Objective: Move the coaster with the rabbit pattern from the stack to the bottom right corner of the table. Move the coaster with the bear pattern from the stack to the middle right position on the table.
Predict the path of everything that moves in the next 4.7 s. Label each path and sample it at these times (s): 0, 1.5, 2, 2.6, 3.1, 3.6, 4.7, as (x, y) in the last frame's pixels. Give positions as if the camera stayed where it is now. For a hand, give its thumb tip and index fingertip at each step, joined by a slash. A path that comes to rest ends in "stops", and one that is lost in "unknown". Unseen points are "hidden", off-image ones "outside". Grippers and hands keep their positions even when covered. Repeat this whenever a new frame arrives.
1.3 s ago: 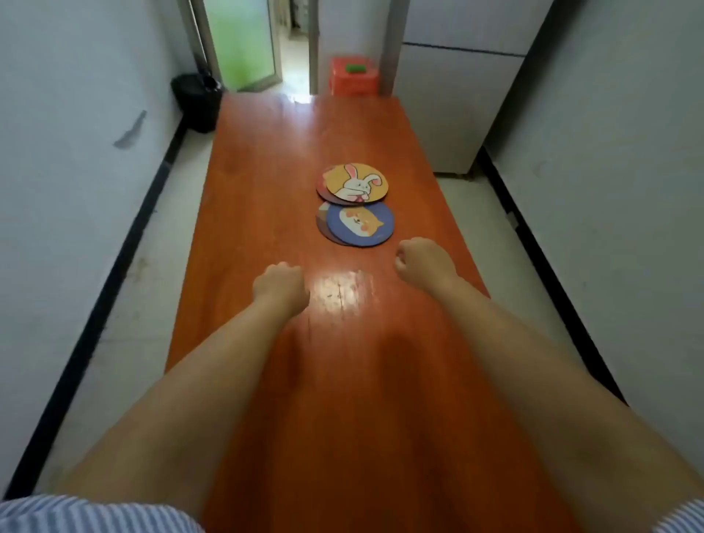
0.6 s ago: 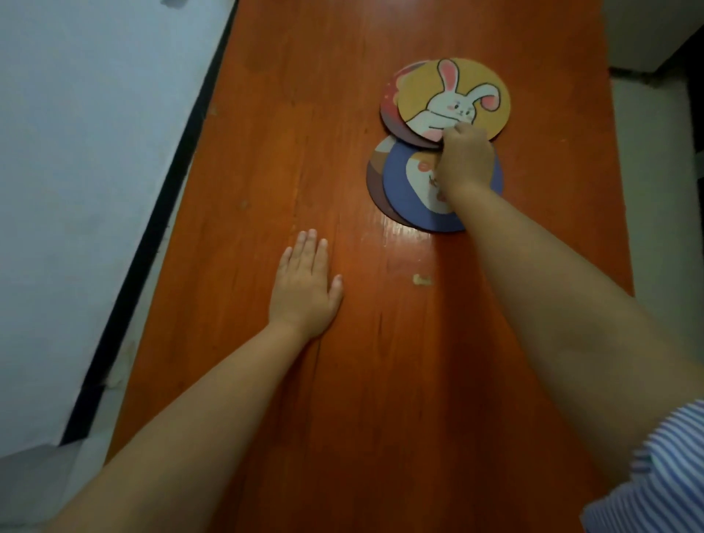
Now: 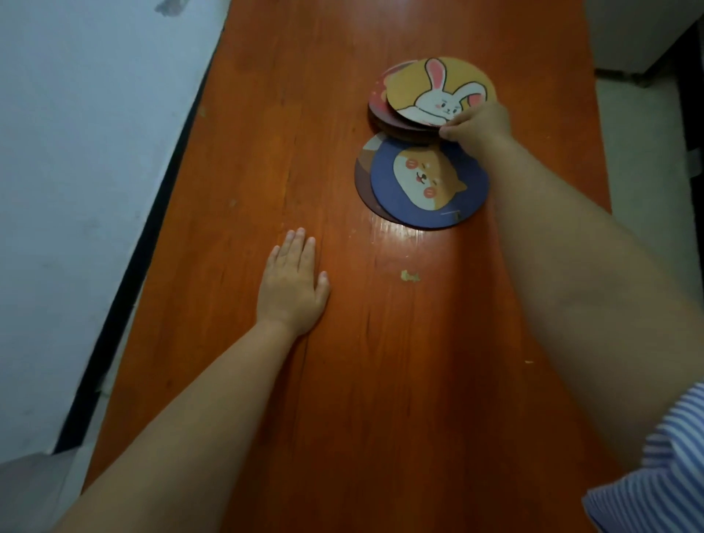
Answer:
yellow rabbit coaster: (441, 93) outside outside outside stops
purple coaster with pale bear and balloon: (382, 100) (382, 100) (382, 100) (382, 100) (382, 100) (382, 100) (399, 72)
left hand: (322, 267)/(307, 231) outside outside (136, 527)/(132, 515) outside (53, 219)/(72, 212) (305, 121)/(337, 103)
right hand: (443, 126)/(446, 130) outside outside outside/(261, 512) (62, 394)/(92, 370) (177, 258)/(205, 247) (423, 134)/(404, 142)

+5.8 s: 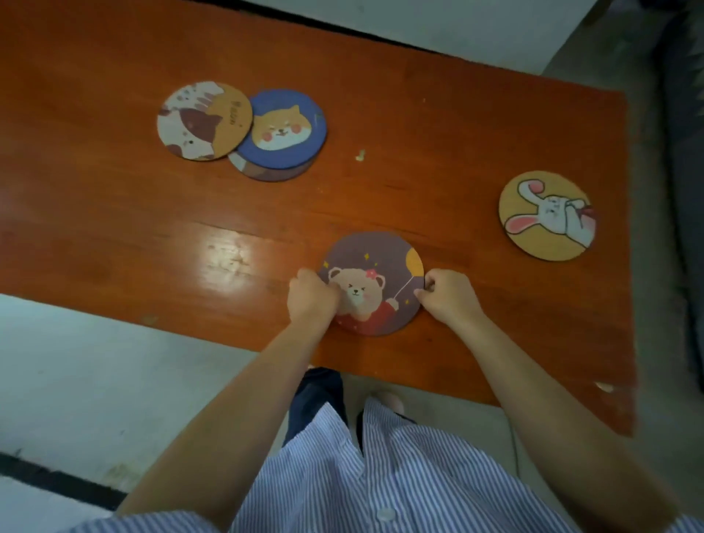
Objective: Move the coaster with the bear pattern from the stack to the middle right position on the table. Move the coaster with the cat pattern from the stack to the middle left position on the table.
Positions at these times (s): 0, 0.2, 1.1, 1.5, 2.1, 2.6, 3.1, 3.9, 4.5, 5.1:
purple coaster with pale bear and balloon: (372, 282) (404, 297) (387, 289) (380, 291) stops
orange Meow cat coaster: (205, 121) (205, 121) (205, 121) (205, 121) (205, 121) (205, 121) (202, 119) (189, 158) (142, 224) (131, 230)
left hand: (335, 279)/(321, 286) (358, 288)/(359, 302) (340, 279)/(332, 273) (333, 283)/(330, 285) (292, 276)/(279, 270) (93, 236)/(95, 228) (105, 221)/(88, 173) (95, 227)/(89, 185) (99, 218)/(102, 198) (85, 229)/(77, 236)
right hand: (415, 288)/(425, 293) (445, 301)/(459, 317) (428, 292)/(435, 302) (422, 295)/(430, 305) (399, 288)/(401, 270) (245, 215)/(255, 212) (208, 141)/(238, 143) (216, 181)/(223, 176) (180, 199)/(182, 193) (182, 224)/(177, 226)

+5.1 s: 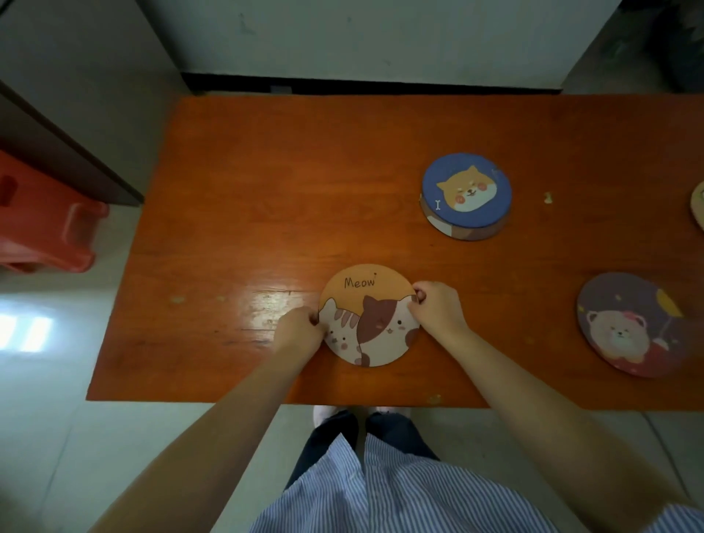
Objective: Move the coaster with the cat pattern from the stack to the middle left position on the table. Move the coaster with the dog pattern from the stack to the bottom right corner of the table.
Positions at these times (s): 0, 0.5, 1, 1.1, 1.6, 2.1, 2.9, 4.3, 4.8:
blue dog coaster: (466, 190) (466, 190) (466, 190) (466, 190) (466, 190) (466, 190) (466, 190) (465, 182) (387, 176)
left hand: (321, 322)/(318, 331) (330, 326)/(326, 324) (325, 322)/(333, 318) (325, 320)/(334, 314) (155, 325)/(158, 319) (1, 301)/(13, 291) (140, 151)/(156, 150) (338, 168)/(359, 167) (336, 163)/(349, 165)
right hand: (414, 298)/(408, 301) (425, 301)/(419, 289) (412, 319)/(399, 283) (410, 317)/(401, 288) (257, 290)/(259, 282) (133, 265)/(144, 252) (199, 195)/(224, 185) (434, 191)/(439, 199) (356, 208)/(349, 203)

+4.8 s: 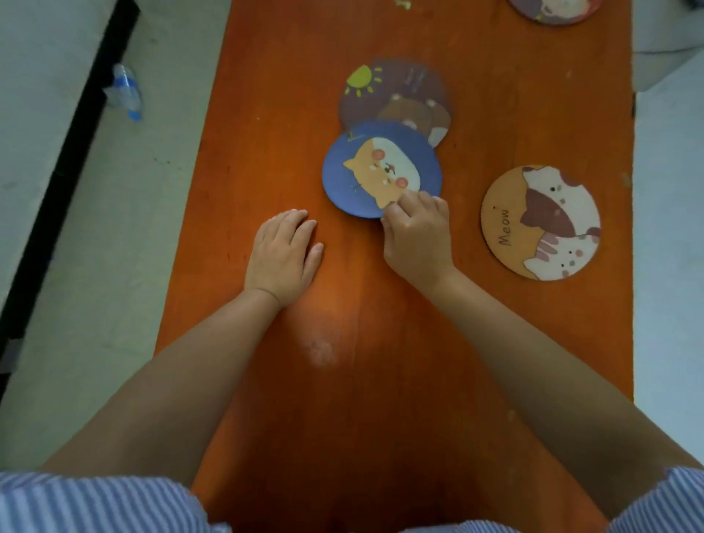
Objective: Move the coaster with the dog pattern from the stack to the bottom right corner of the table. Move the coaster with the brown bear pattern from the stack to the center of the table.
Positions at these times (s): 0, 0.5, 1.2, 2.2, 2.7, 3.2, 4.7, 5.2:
blue dog coaster: (382, 169) (362, 399) (350, 443) (399, 426) (395, 422) (400, 431) stops
brown bear coaster with sun: (396, 99) (396, 99) (396, 99) (396, 99) (396, 99) (396, 99) (406, 120) (318, 52)
left hand: (317, 245)/(305, 232) (318, 399)/(320, 356) (291, 419)/(299, 373) (346, 369)/(359, 361) (321, 380)/(322, 363) (156, 335)/(180, 308) (321, 14)/(354, 14) outside
right hand: (400, 225)/(397, 231) (346, 451)/(348, 453) (388, 412)/(416, 408) (464, 436)/(469, 448) (463, 429)/(474, 408) (235, 325)/(259, 299) (356, 129)/(371, 130) (372, 11)/(368, 15)

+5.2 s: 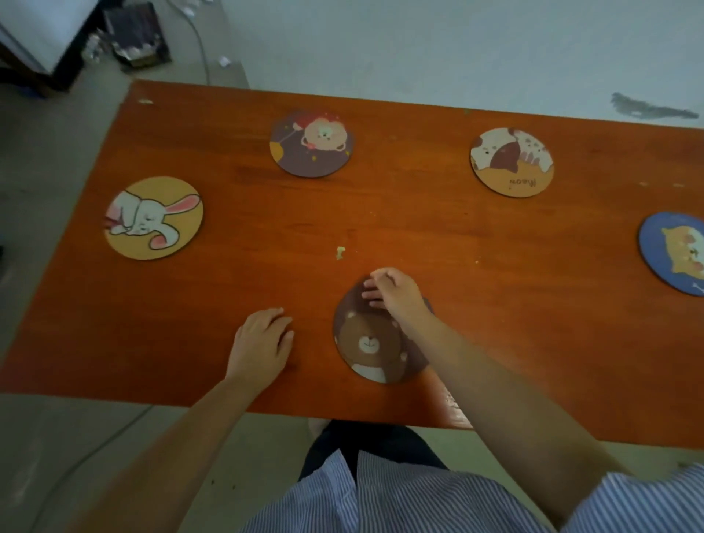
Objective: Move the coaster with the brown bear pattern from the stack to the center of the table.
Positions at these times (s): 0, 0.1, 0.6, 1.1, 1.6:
brown bear coaster with sun: (383, 331) (383, 329) (399, 338) (416, 346) (415, 351)
left hand: (290, 327)/(287, 312) (307, 323)/(300, 307) (350, 324)/(348, 330) (366, 322)/(362, 330) (362, 326)/(358, 334)
right hand: (372, 275)/(365, 281) (396, 288)/(399, 285) (436, 342)/(444, 323) (460, 358)/(462, 351) (455, 362)/(459, 354)

